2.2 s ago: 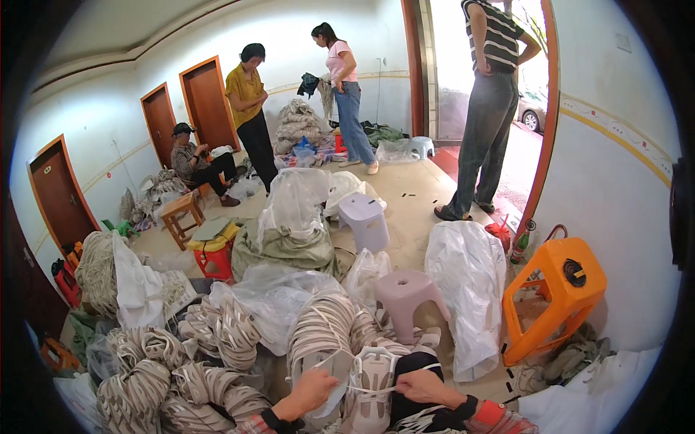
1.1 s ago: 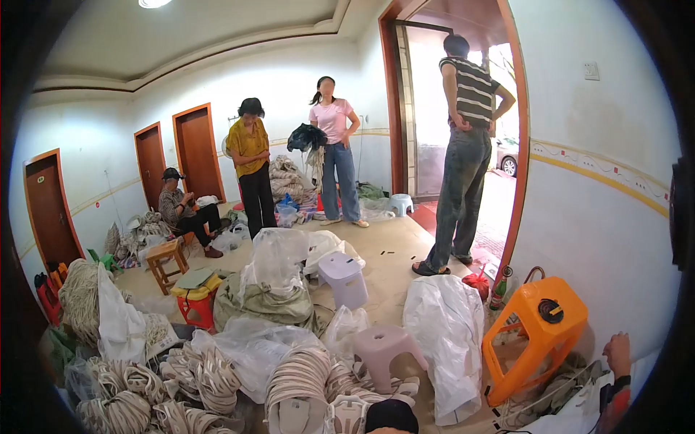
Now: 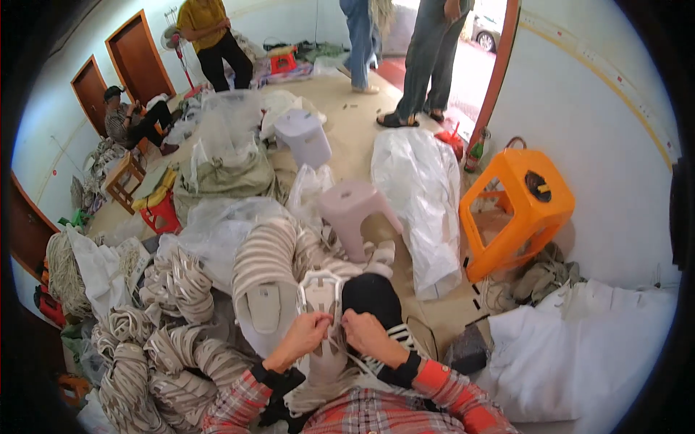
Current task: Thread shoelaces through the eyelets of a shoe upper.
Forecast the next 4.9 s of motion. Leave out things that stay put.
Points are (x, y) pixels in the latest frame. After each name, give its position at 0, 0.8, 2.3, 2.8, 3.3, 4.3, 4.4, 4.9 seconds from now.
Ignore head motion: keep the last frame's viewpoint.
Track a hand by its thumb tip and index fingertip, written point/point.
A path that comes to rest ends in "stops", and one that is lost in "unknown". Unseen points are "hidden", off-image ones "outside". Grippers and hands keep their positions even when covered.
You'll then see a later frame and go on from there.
beige and white shoe upper: (324, 329) hidden hidden hidden (314, 307) (315, 331) (311, 333) (323, 332)
flat cream shoelace: (337, 339) hidden hidden hidden (309, 321) (279, 316) (257, 326) (299, 341)
left hand: (328, 323)/(331, 323) (328, 315)/(331, 316) (305, 323)/(308, 326) (306, 257)/(313, 267) (240, 282)/(246, 282) (133, 278)/(137, 272) (73, 290)/(75, 282) (275, 322)/(273, 315)
right hand: (344, 324)/(348, 323) (337, 323)/(342, 317) (291, 108)/(301, 75) (240, 159)/(242, 155) (340, 306)/(336, 302) (364, 339)/(364, 335) (356, 343)/(352, 338) (299, 300)/(304, 309)

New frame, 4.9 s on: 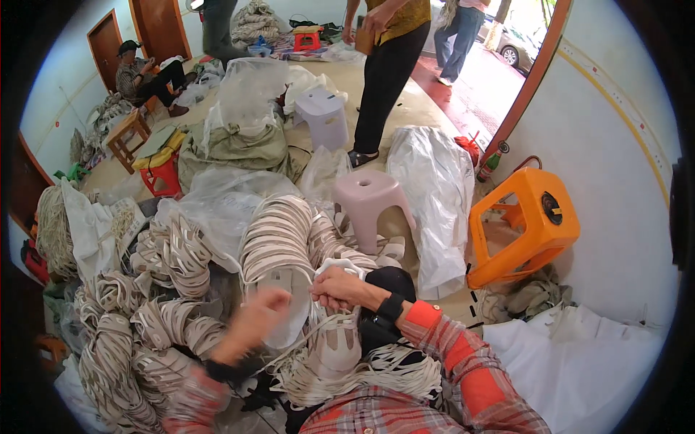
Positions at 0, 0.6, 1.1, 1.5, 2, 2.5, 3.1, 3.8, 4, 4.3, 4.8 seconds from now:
beige and white shoe upper: (336, 323) (337, 323) (332, 310) (339, 307) (332, 316) (335, 319) (338, 324) (340, 299) (327, 316) (341, 319) (338, 318)
flat cream shoelace: (309, 331) (270, 326) (229, 338) (196, 326) (310, 329) (324, 321) (327, 315) (296, 312) (322, 306) (417, 300) (349, 308)
left hand: (286, 309)/(284, 300) (267, 302)/(276, 309) (145, 243)/(151, 243) (129, 228)/(136, 228) (300, 308)/(303, 310) (318, 312)/(313, 311) (321, 308)/(319, 317) (224, 328)/(228, 305) (242, 324)/(240, 307) (324, 314)/(327, 296) (319, 316)/(319, 311)
right hand: (313, 286)/(317, 297) (274, 322)/(274, 319) (282, 372)/(280, 366) (299, 423)/(289, 417) (329, 335)/(323, 327) (329, 311)/(322, 307) (330, 304)/(328, 307) (381, 266)/(374, 266) (437, 250)/(432, 253) (593, 255)/(592, 256) (368, 306)/(363, 300)

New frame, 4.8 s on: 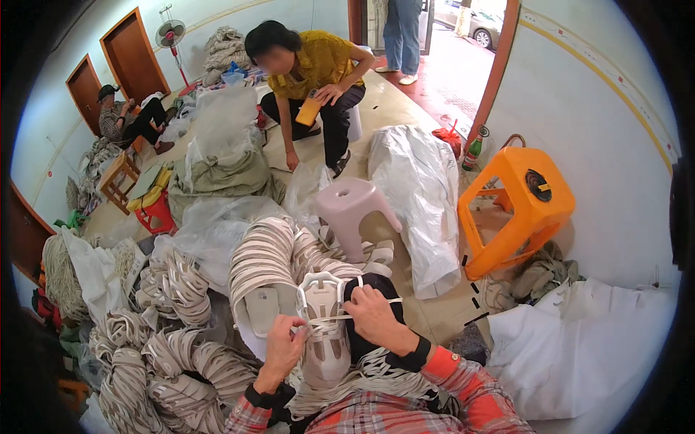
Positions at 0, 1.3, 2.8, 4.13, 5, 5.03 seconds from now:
beige and white shoe upper: (325, 329) (324, 332) (310, 329) (329, 331) stops
flat cream shoelace: (335, 319) (342, 315) (296, 315) (332, 314) (319, 322) (318, 322)
left hand: (306, 329)/(306, 324) (337, 316)/(338, 308) (209, 247)/(213, 230) (325, 290)/(331, 282) (305, 303)/(308, 302) (312, 305)/(314, 305)
right hand: (354, 315)/(349, 309) (351, 318)/(348, 305) (187, 159)/(181, 180) (343, 312)/(339, 305) (279, 392)/(272, 385) (264, 426)/(254, 420)

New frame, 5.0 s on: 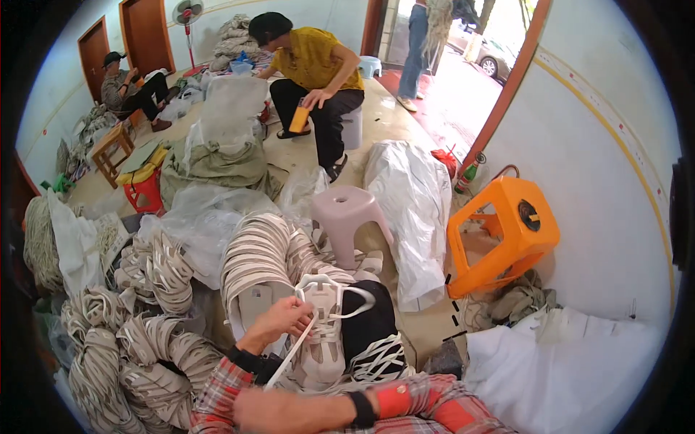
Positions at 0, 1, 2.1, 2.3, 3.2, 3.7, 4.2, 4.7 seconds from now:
flat cream shoelace: (318, 322) (314, 321) (266, 314) (263, 316) (313, 329) (312, 317) stops
left hand: (311, 305)/(311, 305) (299, 298)/(307, 307) (152, 314)/(149, 314) (138, 322)/(137, 323) (292, 312)/(294, 310) (300, 313)/(299, 312) (301, 316)/(298, 322) (300, 312)/(294, 316)
right hand: (255, 425)/(245, 418) (321, 316)/(321, 310) (324, 291)/(324, 287) (307, 305)/(307, 306) (306, 389)/(300, 382) (314, 306)/(315, 302) (309, 312)/(308, 307) (308, 311)/(309, 306)

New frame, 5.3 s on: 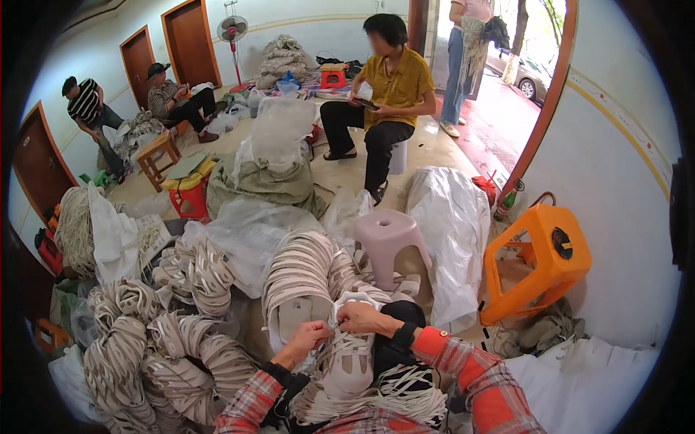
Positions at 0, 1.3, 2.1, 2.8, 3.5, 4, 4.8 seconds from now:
flat cream shoelace: (342, 336) (344, 325) (370, 326) (358, 326) (362, 319) (342, 324) (341, 307)
left hand: (330, 332)/(329, 335) (279, 318)/(285, 307) (368, 317)/(366, 315) (365, 319)/(365, 317) (360, 290)/(358, 286) (339, 304)/(346, 311) (191, 219)/(196, 218)
right hand: (344, 328)/(343, 324) (398, 282)/(394, 285) (396, 315)/(395, 311) (377, 322)/(377, 314) (389, 323)/(388, 314) (377, 313)/(382, 314) (346, 310)/(349, 316)

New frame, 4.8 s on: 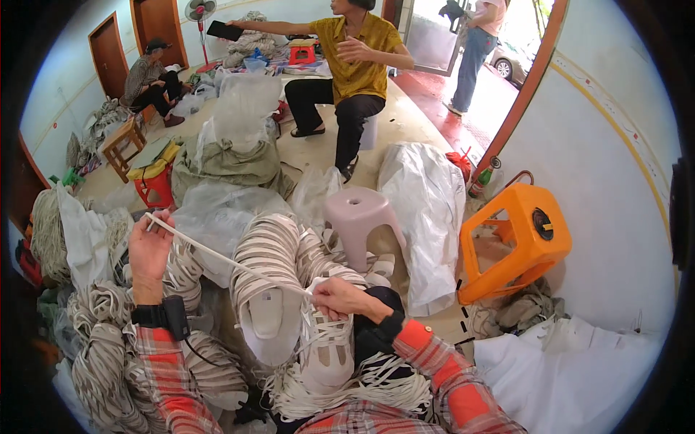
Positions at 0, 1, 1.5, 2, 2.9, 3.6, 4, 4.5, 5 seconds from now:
flat cream shoelace: (309, 298) (318, 318) (320, 310) (322, 316) (314, 315) (325, 317) stops
left hand: (145, 214)/(150, 213) (293, 303)/(294, 304) (303, 303)/(301, 301) (310, 300)/(311, 309) (290, 311)/(292, 314) (279, 306)/(286, 308) (288, 309)/(289, 312) (294, 286)/(287, 285) (288, 316)/(286, 321)
right hand: (316, 300)/(320, 306) (325, 359)/(311, 345) (327, 298)/(324, 293) (322, 298)/(325, 296) (324, 287)/(326, 281) (371, 262)/(367, 265) (382, 264)/(378, 266) (378, 263)/(374, 265) (384, 264)/(383, 264)

